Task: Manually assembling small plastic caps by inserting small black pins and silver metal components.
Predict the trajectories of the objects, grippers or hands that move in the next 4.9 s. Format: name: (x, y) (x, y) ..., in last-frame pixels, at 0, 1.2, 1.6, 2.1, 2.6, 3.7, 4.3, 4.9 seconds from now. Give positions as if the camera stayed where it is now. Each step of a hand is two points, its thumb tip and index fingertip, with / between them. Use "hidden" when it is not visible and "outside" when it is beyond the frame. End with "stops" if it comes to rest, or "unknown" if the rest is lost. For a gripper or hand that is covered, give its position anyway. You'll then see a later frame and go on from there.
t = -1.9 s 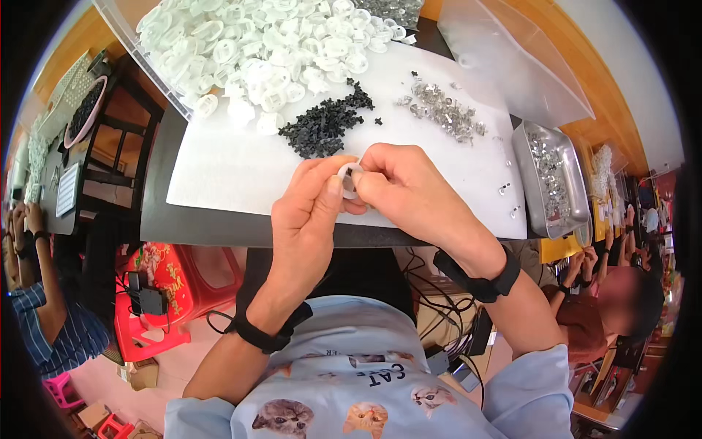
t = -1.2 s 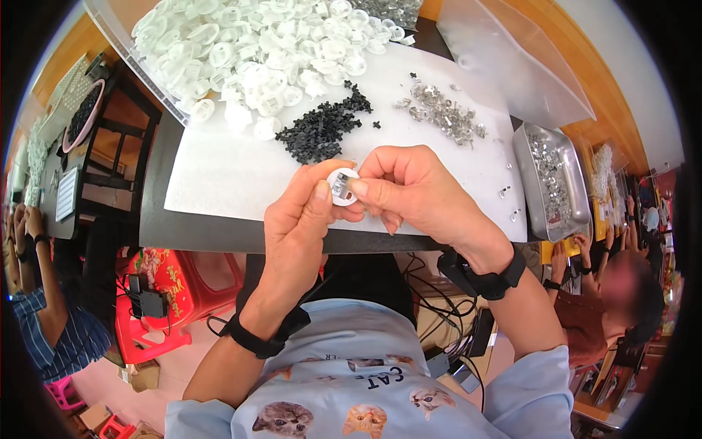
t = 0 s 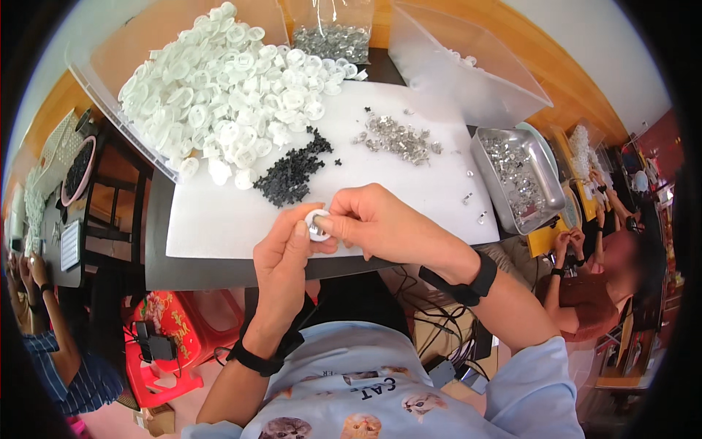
white plastic cap: hidden hidden hidden hidden (339, 135) (341, 202) (340, 216) (333, 213)
left hand: (301, 223)/(316, 205) (333, 253)/(345, 240) (339, 254)/(353, 243) (327, 241)/(341, 233) (319, 221)/(326, 200) (318, 199)/(334, 192) (321, 206)/(344, 200) (314, 208)/(333, 193)
right hand: (324, 221)/(343, 235) (373, 117)/(378, 128) (358, 133)/(358, 114) (320, 111)/(316, 103) (344, 123)/(347, 128) (352, 189)/(367, 205) (331, 192)/(345, 189) (340, 195)/(347, 204)

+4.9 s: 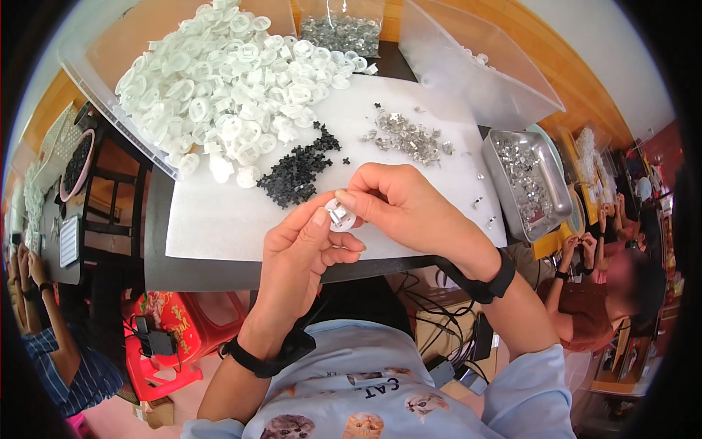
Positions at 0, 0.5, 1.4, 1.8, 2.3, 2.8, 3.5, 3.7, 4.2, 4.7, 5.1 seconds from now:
small silver metal clip: hidden hidden hidden hidden (368, 175) (366, 168) (356, 210) (343, 221) stops
left hand: (320, 210)/(340, 194) (315, 207)/(341, 200) (316, 210)/(342, 205) (314, 210)/(340, 205) (312, 210)/(339, 206) (312, 210)/(338, 203) (313, 211)/(341, 208) (317, 212)/(344, 211) (318, 214)/(345, 213) stops
right hand: (348, 197)/(354, 206) (408, 142)/(401, 143) (386, 140)/(380, 138) (372, 138)/(374, 138) (400, 170)/(386, 164) (379, 173)/(383, 171) (372, 202)/(371, 204) (359, 221)/(357, 219) (364, 234)/(364, 230) stops

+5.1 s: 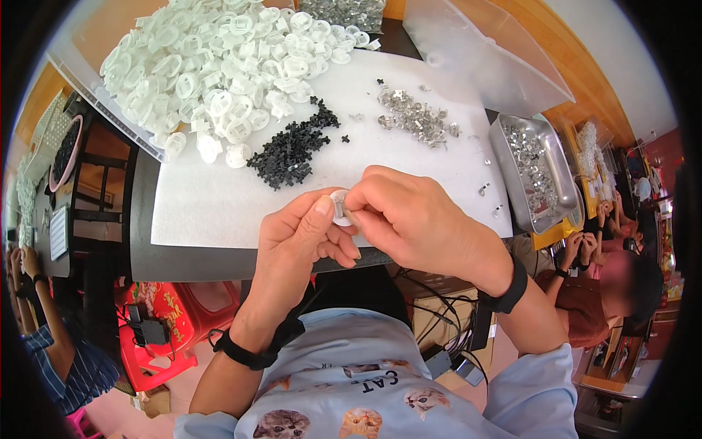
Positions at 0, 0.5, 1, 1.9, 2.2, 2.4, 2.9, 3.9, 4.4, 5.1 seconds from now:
left hand: (322, 198)/(350, 197) (331, 203)/(354, 197) (338, 202)/(358, 201) (329, 204)/(352, 198) (330, 209)/(347, 194) (335, 212)/(349, 191) (336, 215)/(347, 192) (332, 215)/(344, 192) (330, 217)/(341, 193) (322, 214)/(341, 193)

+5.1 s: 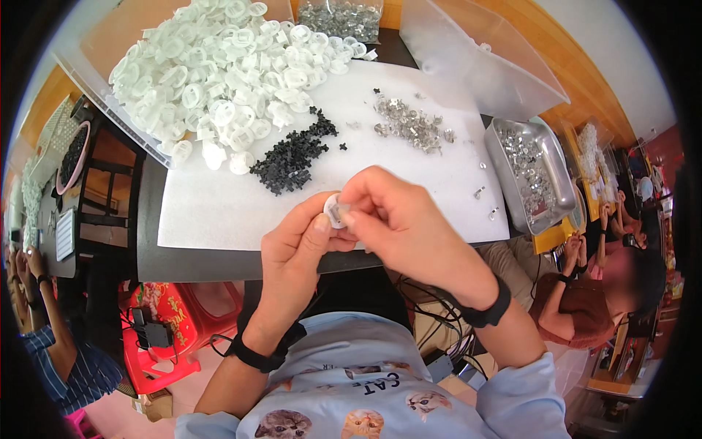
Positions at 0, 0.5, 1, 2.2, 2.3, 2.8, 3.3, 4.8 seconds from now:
small black pin: (342, 146) (342, 146) (342, 146) hidden hidden hidden hidden (345, 177)
left hand: (323, 216)/(341, 197) (307, 207)/(335, 191) (303, 207)/(331, 190) (305, 207)/(335, 199) (305, 208)/(335, 200) (305, 205)/(335, 199) (306, 208)/(335, 203) (299, 195)/(334, 200)
right hand: (352, 211)/(360, 206) (336, 205)/(352, 213) (331, 211)/(344, 217) (355, 145)/(351, 142) (353, 148)/(347, 144) (370, 148)/(369, 148) (372, 167)/(368, 166) (351, 173)/(355, 185)

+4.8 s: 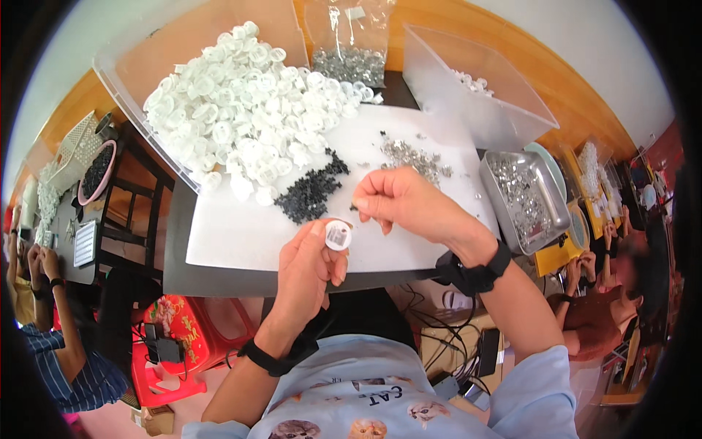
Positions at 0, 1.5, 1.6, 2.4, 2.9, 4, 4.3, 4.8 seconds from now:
small black pin: (353, 207) (338, 229) (338, 230) (343, 240) (341, 240) (340, 230) hidden hidden
left hand: (314, 223)/(345, 227) (321, 226)/(344, 249) (321, 226)/(345, 249) (325, 228)/(352, 238) (326, 229)/(355, 237) (324, 226)/(351, 224) stops
right hand: (358, 204)/(362, 214) (342, 239)/(349, 229) (342, 240)/(349, 231) (354, 240)/(359, 233) (353, 243)/(364, 237) (348, 239)/(353, 229) (346, 242)/(346, 231) (344, 241)/(345, 232)

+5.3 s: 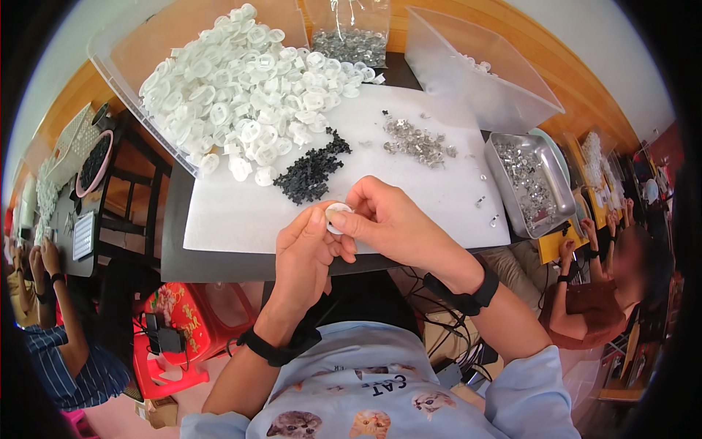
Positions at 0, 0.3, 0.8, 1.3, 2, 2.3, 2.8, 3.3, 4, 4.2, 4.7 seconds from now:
white plastic cap: (338, 217) (329, 223) (336, 217) (399, 161) hidden hidden hidden hidden hidden hidden hidden
white plastic cap: hidden hidden hidden hidden hidden hidden (313, 112) (348, 163) (340, 213) (346, 218) (352, 221)
left hand: (314, 209)/(345, 208) (307, 213)/(339, 210) (315, 209)/(343, 206) (320, 216)/(341, 204) (342, 226)/(360, 217) (344, 228)/(362, 219) (348, 228)/(367, 221) (342, 221)/(340, 191) (340, 215)/(344, 193) (329, 214)/(349, 198) (337, 215)/(358, 209)
right hand: (336, 212)/(352, 217) (324, 215)/(340, 221) (342, 225)/(349, 197) (394, 171)/(405, 149) (369, 107)/(369, 86) (335, 127)/(341, 120) (322, 121)/(335, 120) (340, 154)/(358, 174) (353, 203)/(363, 218) (356, 203)/(362, 219) (391, 139)/(389, 136)

